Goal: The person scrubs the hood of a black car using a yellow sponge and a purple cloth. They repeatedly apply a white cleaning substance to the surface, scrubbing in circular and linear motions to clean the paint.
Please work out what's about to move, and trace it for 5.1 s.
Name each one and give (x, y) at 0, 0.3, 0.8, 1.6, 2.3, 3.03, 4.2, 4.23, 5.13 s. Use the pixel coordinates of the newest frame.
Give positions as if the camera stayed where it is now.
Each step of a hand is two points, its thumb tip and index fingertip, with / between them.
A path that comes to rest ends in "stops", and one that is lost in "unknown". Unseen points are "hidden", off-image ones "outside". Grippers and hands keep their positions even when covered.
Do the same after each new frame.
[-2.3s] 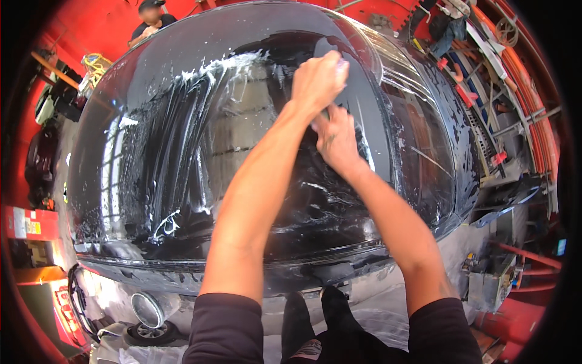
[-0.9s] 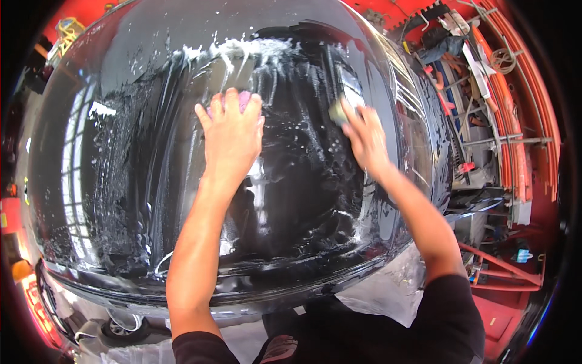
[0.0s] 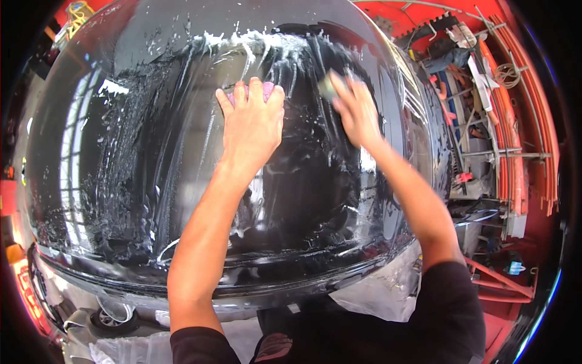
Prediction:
yellow sponge block: (328, 87) (348, 44) (359, 48) (373, 113) (372, 86) (380, 75) (390, 139) (390, 135) (394, 138)
purple cloth: (255, 93) (274, 90) (279, 89) (268, 90) (264, 93) (277, 89) (261, 93) (259, 93) (264, 93)
left hand: (280, 110)/(279, 89) (293, 109)/(293, 87) (292, 110)/(292, 87) (285, 110)/(284, 87) (277, 110)/(278, 88) (289, 108)/(290, 86) (268, 108)/(271, 86) (266, 108)/(269, 85) (272, 110)/(275, 88)
right hand: (342, 104)/(338, 79) (353, 60)/(350, 41) (360, 64)/(361, 46) (379, 118)/(379, 98) (377, 102)/(381, 85) (385, 84)/(386, 66) (388, 137)/(391, 118) (391, 150)/(393, 130) (396, 150)/(399, 130)

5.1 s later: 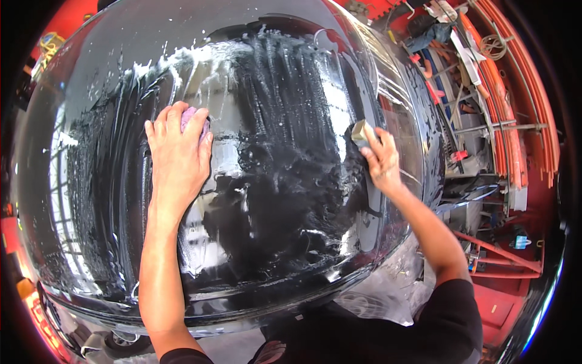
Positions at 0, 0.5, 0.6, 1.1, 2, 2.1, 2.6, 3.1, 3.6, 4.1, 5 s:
yellow sponge block: (361, 133) (363, 121) (366, 75) (366, 61) (357, 62) (349, 68) (345, 91) (358, 118) (372, 128) (363, 120) (363, 127)
purple cloth: (190, 121) (190, 123) (204, 115) (204, 115) (202, 115) (197, 118) (193, 120) (186, 123) (190, 119) stops
left hand: (203, 137)/(201, 112) (202, 136)/(200, 113) (214, 129)/(213, 105) (213, 131)/(213, 107) (211, 130)/(210, 107) (209, 130)/(208, 107) (203, 133)/(203, 109) (198, 135)/(196, 113) (199, 132)/(198, 110) stops
right hand: (365, 145)/(365, 123) (367, 134)/(367, 112) (369, 85)/(370, 68) (368, 68)/(371, 55) (362, 74)/(362, 57) (353, 79)/(355, 61) (351, 103)/(353, 82) (360, 131)/(361, 111) (372, 136)/(374, 114) (367, 133)/(366, 112) (367, 138)/(365, 115)

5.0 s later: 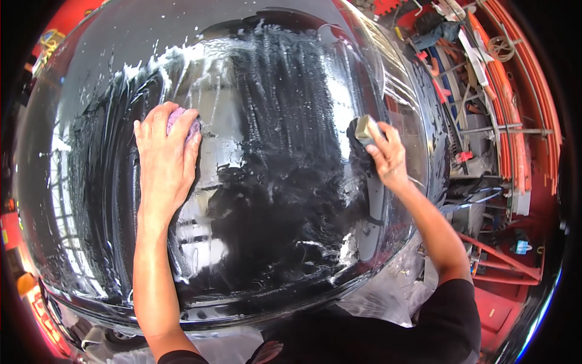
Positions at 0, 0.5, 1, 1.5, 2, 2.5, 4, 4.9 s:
yellow sponge block: (365, 129) (371, 111) (356, 106) (343, 97) (328, 87) (318, 72) (270, 29) (279, 95)
purple cloth: (181, 122) (179, 123) (184, 119) (183, 117) (186, 118) (189, 116) (196, 110) (190, 115)
left hand: (192, 135)/(190, 112) (192, 136)/(191, 114) (197, 136)/(196, 114) (198, 133)/(195, 109) (198, 132)/(196, 110) (199, 129)/(198, 106) (209, 127)/(209, 107) (199, 127)/(198, 108)
right hand: (369, 141)/(367, 117) (374, 122)/(376, 100) (361, 120)/(359, 96) (351, 110)/(347, 88) (338, 97)/(330, 74) (328, 83)/(321, 62) (278, 37)/(270, 20) (291, 109)/(278, 89)

